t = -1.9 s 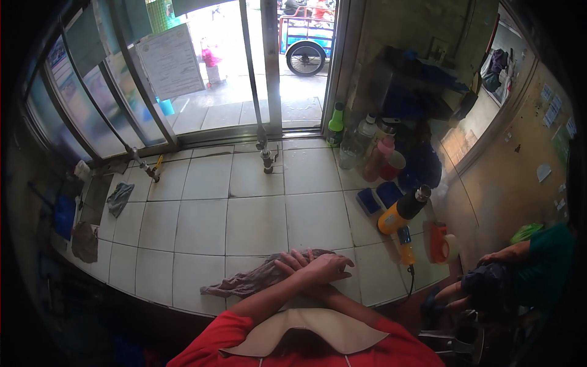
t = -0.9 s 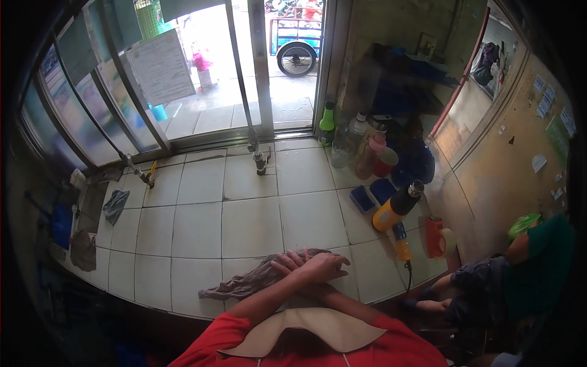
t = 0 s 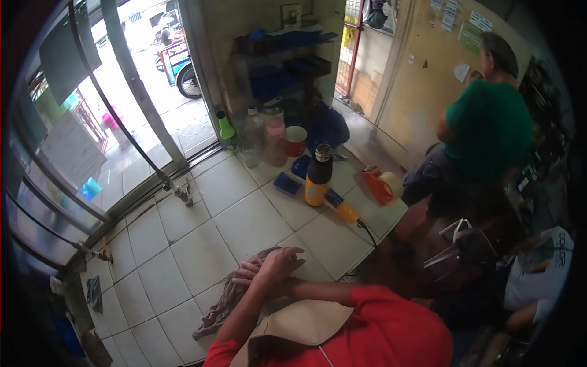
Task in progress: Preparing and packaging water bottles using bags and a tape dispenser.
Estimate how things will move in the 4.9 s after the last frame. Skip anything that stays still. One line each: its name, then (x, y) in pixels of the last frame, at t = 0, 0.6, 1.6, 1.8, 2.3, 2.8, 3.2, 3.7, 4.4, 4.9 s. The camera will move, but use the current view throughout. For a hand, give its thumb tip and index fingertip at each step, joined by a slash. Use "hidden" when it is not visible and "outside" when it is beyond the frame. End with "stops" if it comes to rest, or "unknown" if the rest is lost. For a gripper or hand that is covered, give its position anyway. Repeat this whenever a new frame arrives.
orange tape dispenser: (380, 185) (380, 185) (380, 185) (380, 185) (380, 185) (380, 185) (382, 188) (382, 186) (378, 196) (396, 211)
yellow and black heat gun: (320, 183) (320, 183) (320, 183) (320, 183) (320, 183) (320, 183) (320, 183) (320, 183) (322, 185) (335, 179)
left hand: (301, 263)/(302, 252) outside unknown
right hand: (249, 292)/(235, 278) (252, 295)/(238, 278) (254, 294)/(241, 277) (255, 294)/(242, 277) (255, 296)/(241, 279) (275, 273)/(268, 263) (384, 204)/(392, 194) (386, 198)/(401, 184) (384, 214)/(391, 199) (405, 227)/(410, 211)

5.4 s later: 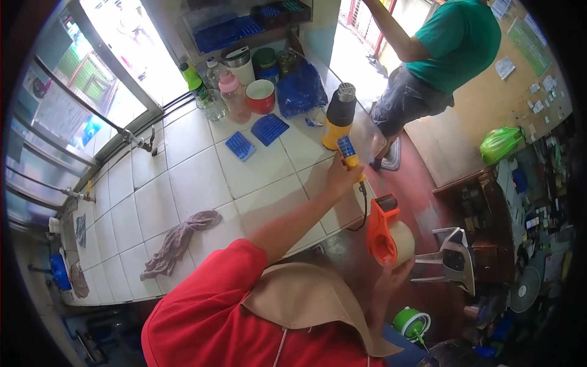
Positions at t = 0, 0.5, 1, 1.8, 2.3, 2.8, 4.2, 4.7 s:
orange tape dispenser: (389, 235) (362, 231) (340, 217) (337, 219) (338, 223) (362, 206) (500, 187) (520, 229)
small blue and clear plastic scrap: (314, 120) hidden hidden (310, 132) (299, 152) hidden (293, 190) (292, 202)
left hand: (360, 169)/(347, 155) (313, 136)/(313, 125) (309, 130)/(309, 126) (307, 136)/(306, 128) (304, 158)/(302, 150) (285, 173)/(285, 191) (298, 195)/(300, 185) (302, 213)/(296, 204)
right hand: (385, 260)/(407, 247) (364, 260)/(384, 244) (349, 242)/(365, 220) (341, 247)/(359, 225) (340, 253)/(360, 231) (365, 242)/(388, 217) (482, 240)/(500, 216) (489, 279)/(510, 255)

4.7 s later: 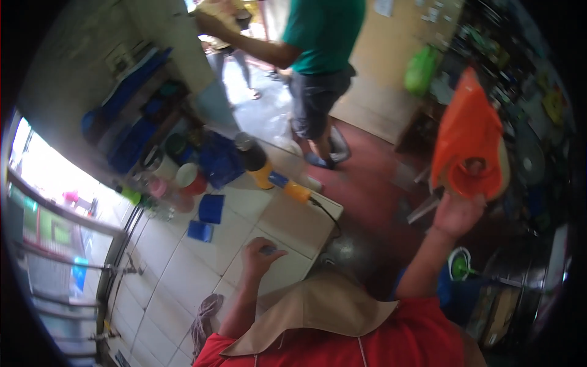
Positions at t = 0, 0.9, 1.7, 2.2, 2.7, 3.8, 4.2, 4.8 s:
orange tape dispenser: (470, 142) (487, 228) (318, 171) (292, 171) (283, 168) (283, 167) hidden hidden
small blue and clear plastic scrap: (268, 250) (294, 244) (247, 263) hidden hidden (246, 266) (246, 254) (231, 334)
left hand: (282, 253)/(272, 249) (303, 244)/(294, 242) (257, 262)/(246, 254) (255, 266)/(249, 257) (258, 269)/(251, 260) (260, 270)/(251, 258) (254, 262)/(243, 253) (232, 330)/(230, 330)
right hand: (474, 200)/(480, 166) (484, 264)/(496, 241) (324, 182)/(327, 173) (301, 180)/(300, 169) (295, 172)/(286, 164) (313, 146)/(309, 135) (353, 148)/(346, 138) (223, 203)/(225, 188)

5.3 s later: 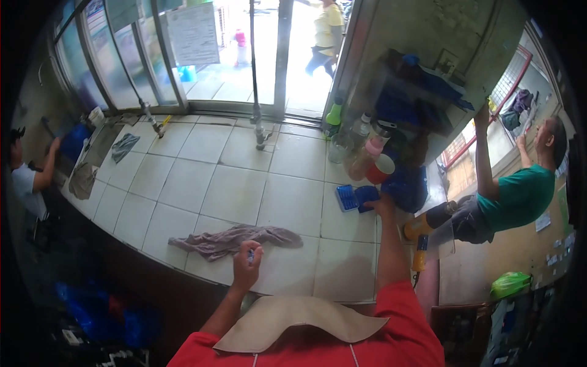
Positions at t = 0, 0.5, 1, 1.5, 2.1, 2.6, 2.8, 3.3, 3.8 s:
larger stack of blue plastic seals: (367, 197) (365, 198) (366, 201) (366, 200) (379, 217) stops
small blue and clear plastic scrap: (251, 255) (248, 240) (250, 241) (249, 241) (248, 242) (257, 241) (270, 253) (307, 283) hidden
left hand: (261, 252)/(257, 247) (253, 239)/(250, 232) (255, 240)/(252, 234) (256, 239)/(252, 235) (259, 242)/(250, 235) (257, 250)/(257, 226) (282, 258)/(281, 238) (309, 285)/(304, 278) (329, 301)/(328, 295)
right hand: (364, 206)/(376, 198) (361, 207)/(377, 196) (362, 209)/(378, 197) (363, 210)/(378, 197) (376, 223)/(392, 208) (337, 236)/(343, 219) (287, 266)/(283, 245) (306, 290)/(303, 268) (335, 306)/(321, 298)

